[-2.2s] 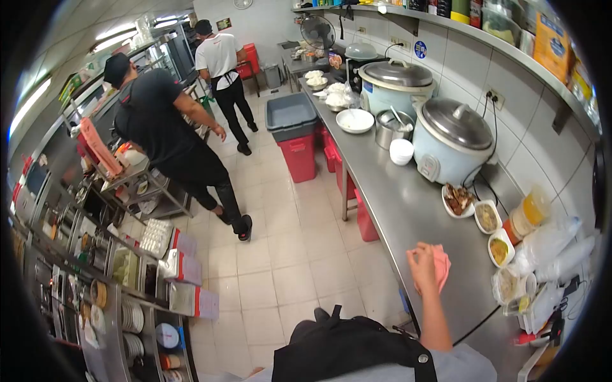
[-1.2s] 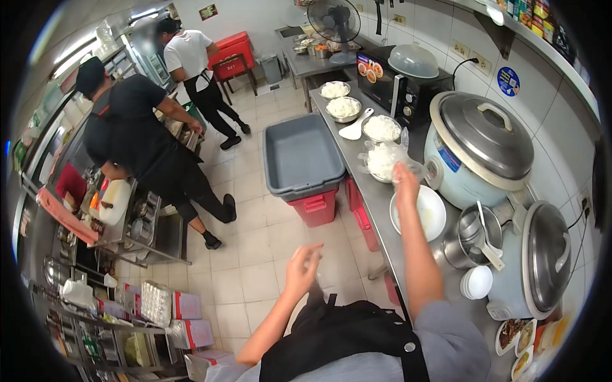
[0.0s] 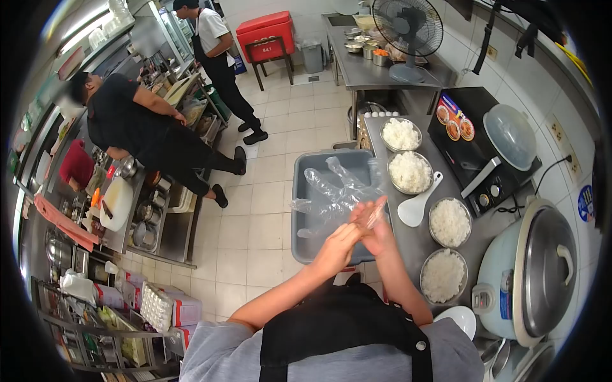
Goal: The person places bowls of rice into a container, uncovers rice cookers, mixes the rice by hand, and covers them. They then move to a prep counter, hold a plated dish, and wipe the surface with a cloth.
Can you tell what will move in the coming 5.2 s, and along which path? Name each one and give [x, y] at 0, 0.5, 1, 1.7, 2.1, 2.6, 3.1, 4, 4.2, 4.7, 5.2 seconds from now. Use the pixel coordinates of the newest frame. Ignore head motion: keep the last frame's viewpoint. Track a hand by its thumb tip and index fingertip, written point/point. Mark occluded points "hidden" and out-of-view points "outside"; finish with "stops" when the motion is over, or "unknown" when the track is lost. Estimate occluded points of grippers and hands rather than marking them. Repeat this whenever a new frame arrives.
metal bowl of rice: [409, 173] [409, 173] [409, 173] [413, 174] [345, 201] [352, 180] stops
metal bowl of rice: [401, 135] [401, 135] [401, 135] [401, 135] [401, 135] [401, 135] [385, 146] [322, 183] stops
metal bowl of rice: [449, 223] [449, 223] [449, 223] [449, 223] [449, 223] [449, 223] [449, 223] [449, 223] [449, 223] [449, 223] [424, 217]
left hand: [357, 241]/[366, 234] [377, 221]/[384, 219] [370, 222]/[382, 218] [320, 221]/[331, 214] [279, 228]/[284, 224] [272, 248]/[277, 246] [283, 243]/[288, 241] [269, 249]/[274, 246] [281, 238]/[286, 236] [423, 222]/[422, 225] [403, 219]/[399, 217]
right hand: [385, 202]/[362, 195] [413, 173]/[391, 148] [382, 155]/[357, 145] [409, 187]/[409, 186] [352, 209]/[350, 206] [358, 179]/[357, 181] [388, 156]/[388, 151] [319, 195]/[319, 200] [343, 202]/[337, 206] [425, 289]/[427, 281] [428, 303]/[428, 299]

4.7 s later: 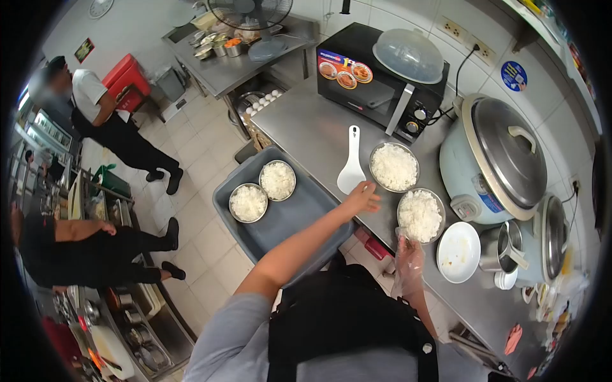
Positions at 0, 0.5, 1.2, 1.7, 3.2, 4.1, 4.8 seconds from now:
metal bowl of rice: [394, 166] [369, 179] [224, 220] [239, 199] stops
metal bowl of rice: [421, 215] [418, 218] [269, 187] [268, 168] stops
white rice paddle: [352, 164] [352, 164] [323, 167] [320, 175] [399, 236] [510, 238] [513, 253]
shallow white bowl: [459, 252] [459, 252] [459, 252] [459, 252] [459, 252] [465, 255] [427, 230]
left hand: [372, 186]/[370, 185] [350, 193]/[345, 193] [227, 240]/[226, 242] [243, 216]/[240, 218] [363, 288]/[369, 275] [443, 251]/[436, 243] [401, 238]/[396, 230]
right hand: [414, 237]/[409, 230] [421, 242]/[418, 239] [285, 197]/[281, 194] [279, 176]/[278, 176] [373, 263]/[385, 252] [521, 255]/[526, 249] [577, 241]/[577, 249]

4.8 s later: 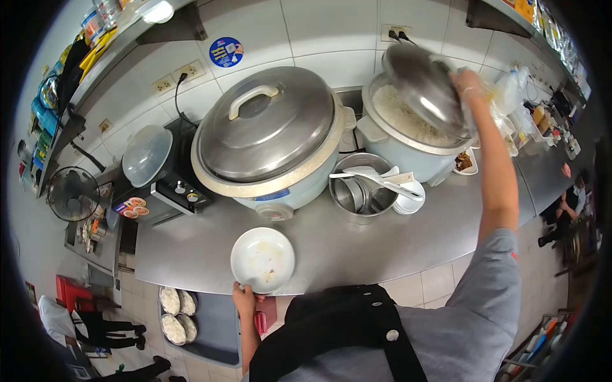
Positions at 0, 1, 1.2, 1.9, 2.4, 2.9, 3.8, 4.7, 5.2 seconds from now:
shallow white bowl: [263, 260] [254, 253] [254, 253] [252, 252] [244, 250] stops
small steel rice cooker lid: [427, 90] [454, 233] [435, 225] stops
large steel rice cooker lid: [265, 122] [265, 122] [265, 122] [337, 70] [492, 227] [467, 226] [468, 220] [471, 177] [471, 177]
left hand: [249, 284]/[245, 280] [223, 265]/[211, 258] [225, 274]/[213, 266] [239, 278]/[231, 270] [225, 271]/[219, 263] [197, 254]/[192, 256] [231, 155]/[229, 143] [322, 201]/[330, 194] [304, 211]/[312, 202]
right hand: [451, 72]/[462, 76] [466, 231]/[470, 239] [447, 162]/[459, 150] [379, 30]/[387, 14] [516, 226]/[519, 231] [485, 221]/[490, 223] [487, 197]/[497, 194] [427, 92]/[424, 93] [434, 75]/[433, 74]

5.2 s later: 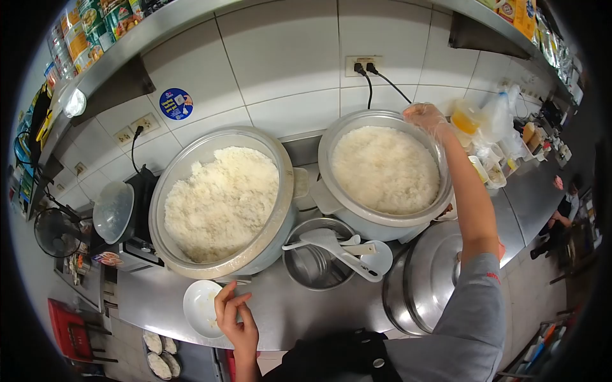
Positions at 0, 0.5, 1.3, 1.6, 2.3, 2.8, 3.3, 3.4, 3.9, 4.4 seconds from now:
left hand: [242, 304]/[249, 297] [243, 312]/[250, 304] [291, 256]/[297, 242] [350, 192]/[329, 173] [348, 194]/[323, 172] [348, 192]/[324, 169] [348, 192]/[333, 169] unknown
right hand: [407, 118]/[407, 116] [393, 128]/[392, 129] [337, 162]/[335, 164] [341, 143]/[337, 140] [345, 189]/[338, 167] [379, 216]/[376, 199] [405, 140]/[398, 122] [402, 145]/[395, 129] [349, 171]/[357, 154] [362, 205]/[361, 186]

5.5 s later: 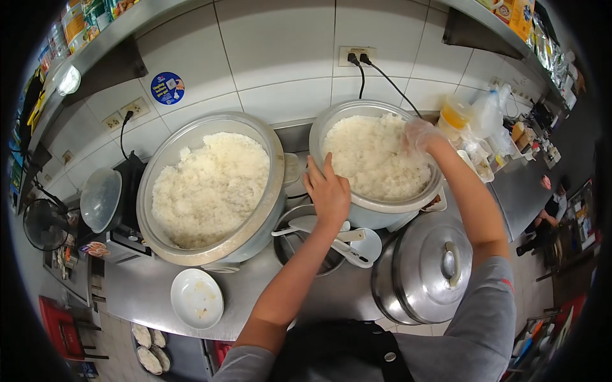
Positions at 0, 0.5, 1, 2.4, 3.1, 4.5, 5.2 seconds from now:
right hand: [404, 142]/[403, 138] [328, 131]/[334, 129] [326, 154]/[329, 144] [385, 130]/[371, 113] [343, 127]/[343, 124] [355, 193]/[346, 180] [405, 132]/[400, 114]

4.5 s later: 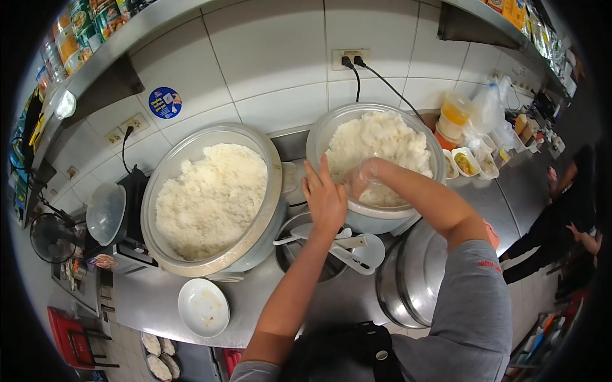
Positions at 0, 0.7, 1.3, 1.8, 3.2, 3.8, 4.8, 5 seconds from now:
right hand: [355, 199]/[346, 185] [403, 134]/[397, 116] [383, 167]/[369, 159] [370, 203]/[354, 200] [393, 121]/[390, 122] [369, 195]/[339, 168] [375, 197]/[353, 182] [395, 151]/[379, 132]

